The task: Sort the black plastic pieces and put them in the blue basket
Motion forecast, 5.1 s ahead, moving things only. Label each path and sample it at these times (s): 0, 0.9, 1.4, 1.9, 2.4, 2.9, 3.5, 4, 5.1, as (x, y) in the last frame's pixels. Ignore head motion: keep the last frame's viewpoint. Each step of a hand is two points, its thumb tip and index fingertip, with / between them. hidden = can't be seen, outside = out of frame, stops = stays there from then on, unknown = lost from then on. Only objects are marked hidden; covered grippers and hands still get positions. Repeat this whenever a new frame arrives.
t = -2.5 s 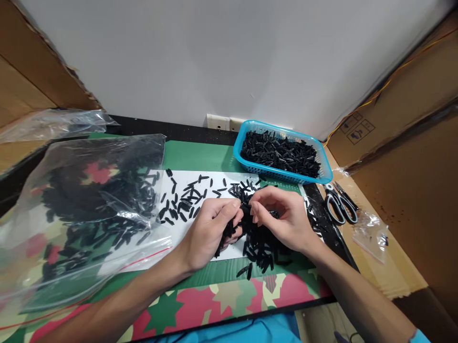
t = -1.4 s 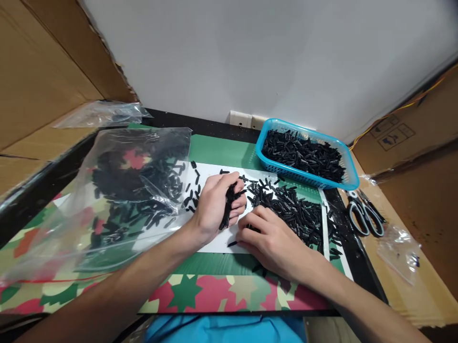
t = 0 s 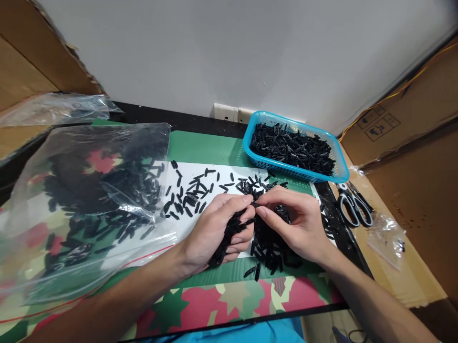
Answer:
handful of black plastic pieces: (229, 234) (231, 234) (237, 235) (244, 237) (239, 237) (239, 237) (243, 223) (238, 237) (241, 236)
small black plastic piece: (255, 204) (254, 201) (255, 207) (257, 221) (258, 211) (258, 209) (262, 218) (261, 209) (259, 209)
left hand: (255, 195)/(241, 221) (255, 192)/(241, 220) (259, 202)/(245, 225) (257, 221)/(246, 241) (266, 205)/(247, 226) (265, 203)/(245, 228) (268, 218)/(252, 243) (268, 204)/(243, 227) (269, 206)/(246, 230)
right hand: (258, 211)/(255, 211) (264, 208)/(255, 209) (262, 213)/(253, 216) (263, 228)/(263, 233) (262, 213)/(264, 217) (261, 216)/(260, 220) (265, 227)/(276, 231) (265, 214)/(265, 215) (269, 215)/(260, 220)

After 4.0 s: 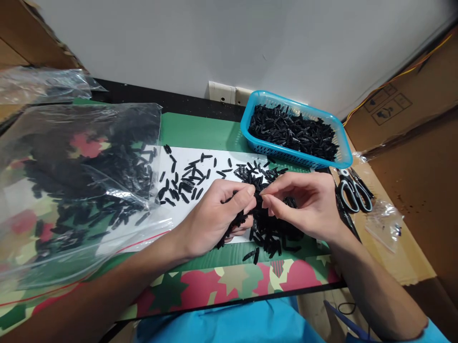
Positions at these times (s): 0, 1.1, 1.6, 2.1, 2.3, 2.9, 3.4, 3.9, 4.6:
left hand: (267, 189)/(239, 213) (268, 191)/(243, 216) (267, 194)/(241, 217) (266, 190)/(245, 218) (265, 192)/(245, 218) (270, 200)/(249, 224) (263, 187)/(242, 212) stops
right hand: (263, 200)/(263, 201) (267, 201)/(258, 206) (264, 201)/(256, 207) (259, 206)/(258, 212) (260, 209)/(255, 212) (262, 212)/(265, 224) (261, 197)/(266, 203) (256, 203)/(260, 203) (259, 208)/(260, 209)

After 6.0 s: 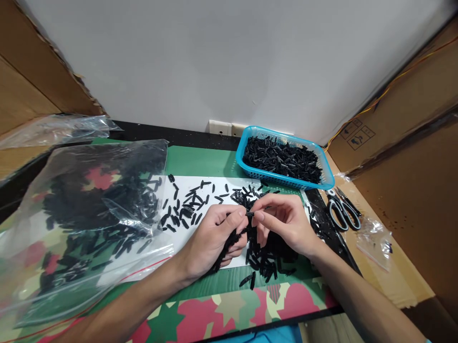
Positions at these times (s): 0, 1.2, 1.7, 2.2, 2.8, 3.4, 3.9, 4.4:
small black plastic piece: (249, 213) (242, 222) (251, 210) (250, 210) (250, 210) (251, 210) (250, 212) (252, 209)
right hand: (253, 217)/(253, 217) (244, 226)/(244, 230) (253, 214)/(254, 215) (254, 211)/(253, 217) (253, 212)/(254, 220) (256, 210)/(256, 220) (256, 214)/(255, 222) (258, 210)/(258, 216)

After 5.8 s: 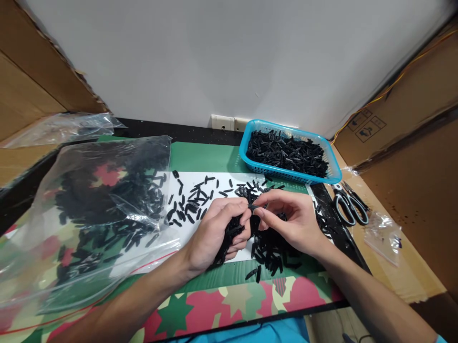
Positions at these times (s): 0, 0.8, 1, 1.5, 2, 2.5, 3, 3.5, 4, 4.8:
small black plastic piece: hidden hidden hidden hidden (246, 216) (252, 210) (250, 207) stops
right hand: (255, 213)/(254, 209) (299, 167)/(298, 158) (264, 202)/(258, 201) (245, 229)/(245, 226) (252, 218)/(248, 220) (260, 213)/(257, 213) (257, 208)/(253, 207) (255, 209)/(253, 208) (255, 209)/(255, 207) (256, 208)/(253, 205)

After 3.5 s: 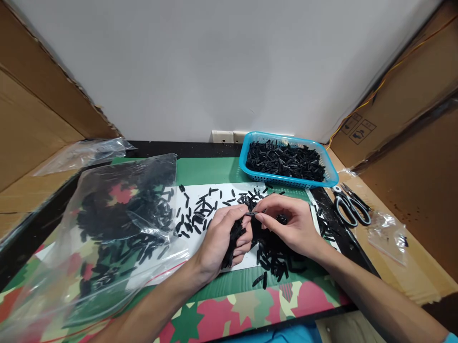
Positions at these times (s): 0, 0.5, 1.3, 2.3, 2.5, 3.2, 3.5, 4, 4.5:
small black plastic piece: (250, 214) (252, 212) (253, 213) (250, 216) (260, 204) (250, 217) (252, 216) stops
right hand: (257, 216)/(256, 215) (258, 216)/(257, 214) (258, 215)/(255, 212) (258, 217)/(252, 217) (267, 205)/(264, 208) (257, 217)/(256, 222) (259, 218)/(263, 217) (263, 218)/(254, 223) (264, 220)/(262, 226)

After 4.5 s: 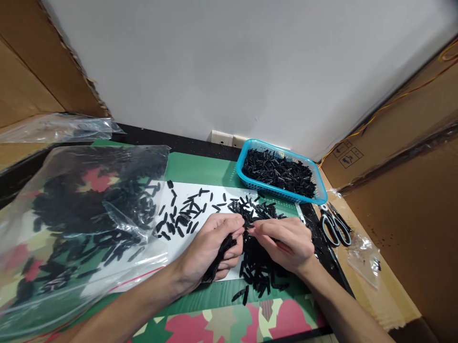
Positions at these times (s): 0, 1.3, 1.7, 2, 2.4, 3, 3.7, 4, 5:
handful of black plastic pieces: (222, 253) (224, 249) (225, 248) (228, 249) (225, 248) (223, 249) (224, 249) (223, 250) (217, 241)
thin white stick tool: hidden hidden (304, 261) (304, 261) (304, 261) (304, 261) (304, 261) (304, 261) (290, 216)
small black plastic piece: (247, 229) (249, 220) (283, 184) hidden hidden hidden hidden hidden hidden
small black plastic piece: hidden hidden hidden (239, 226) (247, 218) (246, 221) (244, 217) (245, 218) (240, 212)
left hand: (248, 216)/(235, 237) (244, 212)/(236, 234) (243, 205)/(237, 236) (244, 204)/(240, 241) (243, 205)/(237, 238) (244, 214)/(236, 238) (247, 211)/(234, 236) (247, 212)/(234, 236) (243, 205)/(228, 228)
right hand: (257, 231)/(254, 238) (257, 222)/(253, 222) (286, 190)/(284, 184) (244, 230)/(240, 227) (251, 220)/(250, 226) (250, 221)/(250, 229) (279, 208)/(272, 209) (313, 235)/(294, 231) (261, 215)/(265, 214)

